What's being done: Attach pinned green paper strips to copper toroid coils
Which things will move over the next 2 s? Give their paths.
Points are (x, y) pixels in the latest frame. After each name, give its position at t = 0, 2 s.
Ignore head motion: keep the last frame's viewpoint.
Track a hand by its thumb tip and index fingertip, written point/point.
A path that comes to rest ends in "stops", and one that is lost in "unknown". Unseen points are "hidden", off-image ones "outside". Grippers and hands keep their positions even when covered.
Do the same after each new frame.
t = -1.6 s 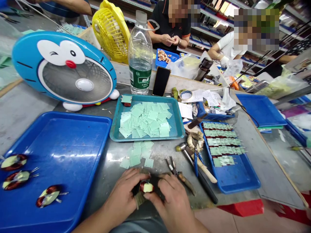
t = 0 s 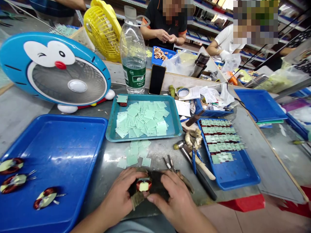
copper toroid coil with green strip: (144, 185) (122, 200)
small mallet with black handle: (197, 172) (191, 163)
left hand: (147, 191)/(148, 179) (127, 214)/(122, 184)
right hand: (152, 195)/(152, 184) (195, 165)/(196, 161)

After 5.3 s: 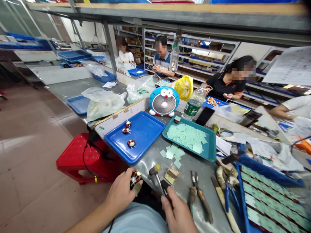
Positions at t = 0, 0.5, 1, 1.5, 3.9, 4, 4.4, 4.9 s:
copper toroid coil with green strip: (136, 177) (139, 176) (137, 176) (137, 177) (152, 152) (155, 149) (172, 150) (183, 150)
small mallet with black handle: (164, 193) (162, 185) (153, 188) (160, 183) hidden (216, 196) (216, 202) (216, 202)
left hand: (139, 180)/(137, 174) (142, 178)/(139, 174) (139, 179)/(138, 175) (141, 180)/(139, 174) (152, 161)/(153, 144) (155, 159)/(154, 143) (173, 157)/(167, 143) (176, 159)/(178, 145)
right hand: (164, 197)/(161, 194) (158, 191)/(155, 191) (155, 191)/(152, 195) (159, 187)/(157, 193) unknown

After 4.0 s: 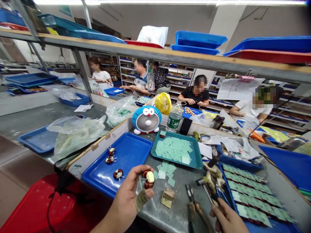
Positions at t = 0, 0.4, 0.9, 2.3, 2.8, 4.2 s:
copper toroid coil with green strip: (149, 179) (166, 173) (175, 171) (173, 188) stops
small mallet with black handle: (214, 206) (216, 213) stops
left hand: (150, 189)/(147, 170) (168, 180)/(160, 165) (171, 181)/(170, 166) (173, 196)/(174, 185) (172, 198)/(174, 184) (164, 193)/(165, 175)
right hand: (212, 202)/(214, 201) (178, 191)/(175, 176) (177, 180)/(177, 171) (189, 202)/(188, 199) (176, 200)/(178, 193) (219, 215)/(218, 213)

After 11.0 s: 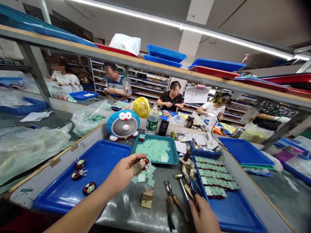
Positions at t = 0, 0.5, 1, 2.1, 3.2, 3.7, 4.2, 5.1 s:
copper toroid coil with green strip: (144, 163) (151, 186) (150, 189) (149, 188) (151, 190) (151, 194) (151, 193) (158, 178)
left hand: (146, 162)/(148, 157) (150, 187)/(156, 188) (149, 200)/(153, 177) (154, 196)/(151, 192) (154, 199)/(154, 189) (152, 203)/(153, 186) (151, 204)/(152, 185) (153, 191)/(157, 166)
right hand: (188, 200)/(191, 197) (188, 214)/(188, 215) (185, 222)/(184, 220) (153, 192)/(155, 191) (168, 193)/(166, 194) (166, 199)/(162, 194) (160, 199)/(161, 195) (159, 185)/(158, 184)

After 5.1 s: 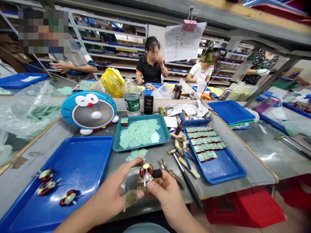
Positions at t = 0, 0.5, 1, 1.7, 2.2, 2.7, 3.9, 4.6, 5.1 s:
copper toroid coil with green strip: (146, 173) (153, 175) (164, 168) (171, 169) (171, 172) (170, 172) (168, 170) (171, 175) (184, 178)
left hand: (142, 190)/(143, 159) (153, 187)/(158, 164) (159, 172)/(170, 156) (164, 175)/(170, 157) (161, 174)/(171, 164) (168, 177)/(172, 166) (170, 183)/(169, 164) (173, 186)/(172, 169) (180, 190)/(183, 173)
right hand: (148, 184)/(148, 177) (151, 193)/(152, 173) (162, 184)/(163, 165) (170, 184)/(170, 166) (170, 188)/(170, 172) (170, 188)/(169, 171) (182, 176)/(177, 161) (181, 179)/(177, 162) (192, 178)/(183, 165)

